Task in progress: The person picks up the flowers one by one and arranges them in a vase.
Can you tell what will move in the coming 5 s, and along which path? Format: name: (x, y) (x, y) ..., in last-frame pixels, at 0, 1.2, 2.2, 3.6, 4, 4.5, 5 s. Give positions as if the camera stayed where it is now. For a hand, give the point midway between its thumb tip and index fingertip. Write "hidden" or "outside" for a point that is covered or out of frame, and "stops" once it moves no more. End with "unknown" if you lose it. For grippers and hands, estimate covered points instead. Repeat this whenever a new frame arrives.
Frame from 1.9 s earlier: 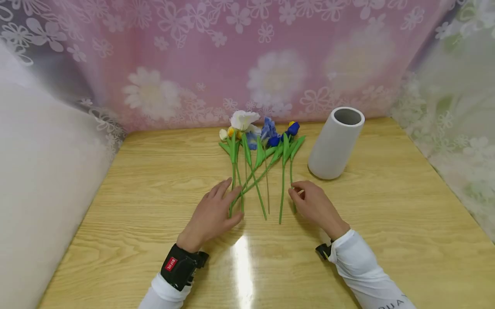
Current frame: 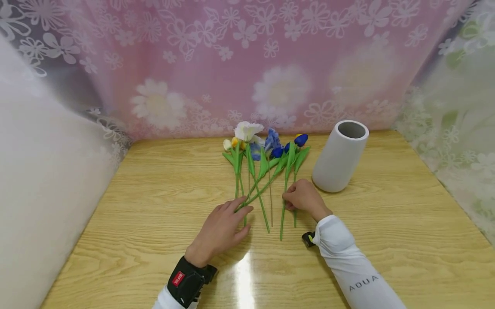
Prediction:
blue tulip: (289, 168) (331, 103) (439, 47) (360, 105) stops
left hand: (254, 216) (275, 198) (309, 164) (294, 180) (289, 181) (278, 184) (268, 190)
right hand: (290, 199) (322, 150) (390, 88) (361, 120) (346, 132) (310, 161) (294, 181)

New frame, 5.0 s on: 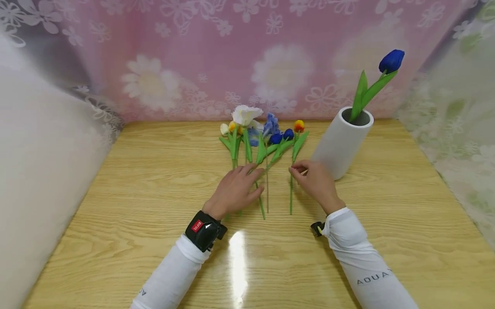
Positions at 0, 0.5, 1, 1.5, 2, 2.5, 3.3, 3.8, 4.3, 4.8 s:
yellow and red tulip: (294, 159) (294, 159) (293, 158) (295, 158) (303, 133) (339, 86) (444, 31) (429, 46) (420, 45) (382, 106)
left hand: (266, 179) (264, 184) (262, 184) (263, 182) (264, 172) (276, 163) (301, 151) (302, 153) (296, 159) (283, 167)
right hand: (293, 170) (295, 177) (295, 183) (297, 181) (304, 166) (328, 135) (399, 76) (386, 95) (377, 105) (365, 119)

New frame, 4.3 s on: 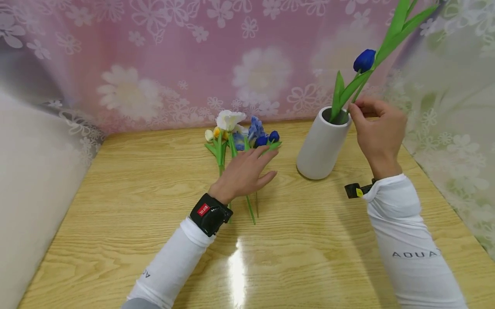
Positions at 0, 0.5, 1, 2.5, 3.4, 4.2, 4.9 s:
yellow and red tulip: (388, 45) (357, 103) stops
blue tulip: (266, 152) (266, 152) (266, 152) (266, 152) (261, 155) (276, 103) (305, 59)
left hand: (280, 161) (269, 170) (252, 176) (239, 182) (237, 183) (242, 179) (248, 173)
right hand: (354, 104) (343, 118) (294, 150) (258, 175) (261, 165) (280, 130) (310, 95)

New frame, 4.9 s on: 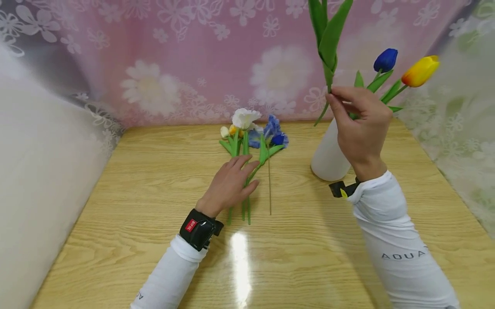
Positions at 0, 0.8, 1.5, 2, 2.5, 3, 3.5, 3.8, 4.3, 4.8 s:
blue tulip: (329, 56) (368, 47) (340, 103) stops
blue iris: (268, 144) (268, 144) (268, 144) (268, 144) (268, 144) (268, 144) (268, 144) (268, 144) (274, 142) (275, 122)
left hand: (262, 171) (266, 172) (265, 175) (261, 177) (255, 178) (249, 180) (244, 181) stops
right hand: (331, 94) (370, 80) (373, 100) (341, 128) (303, 151) (280, 165) (271, 174) (270, 173) (280, 166) (282, 154)

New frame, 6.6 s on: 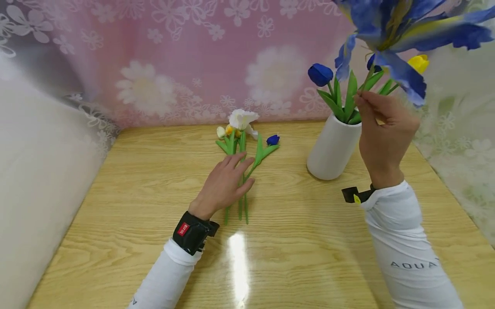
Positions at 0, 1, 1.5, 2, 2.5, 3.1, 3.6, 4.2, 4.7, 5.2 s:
blue iris: (379, 53) (382, 59) (352, 99) stops
white iris: (243, 129) (243, 129) (243, 129) (243, 129) (243, 129) (243, 129) (243, 129) (242, 123) (241, 99) (262, 87)
left hand: (257, 169) (261, 173) (255, 174) (246, 177) (236, 180) unknown
right hand: (361, 96) (358, 111) (357, 118) (325, 140) (284, 155) (250, 161) (243, 163) (245, 158) (245, 147) (263, 131)

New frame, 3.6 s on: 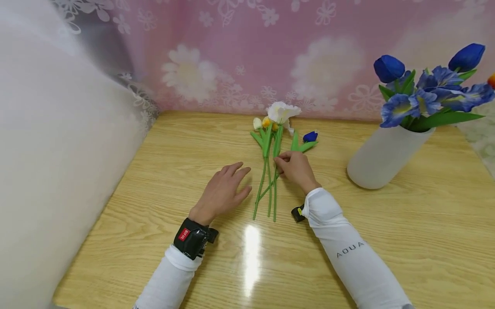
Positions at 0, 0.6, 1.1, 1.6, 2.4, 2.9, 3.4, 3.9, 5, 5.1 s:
white iris: (281, 123) (283, 117) (286, 92) (315, 79) (474, 58) outside outside outside (473, 111) (473, 111)
left hand: (253, 178) (252, 177) (254, 175) (261, 173) (277, 169) (282, 169) (286, 169) (285, 170) (280, 171) (279, 172)
right hand: (278, 159) (281, 155) (284, 143) (309, 129) (392, 110) (455, 101) (462, 103) (443, 109) (415, 144) (403, 150)

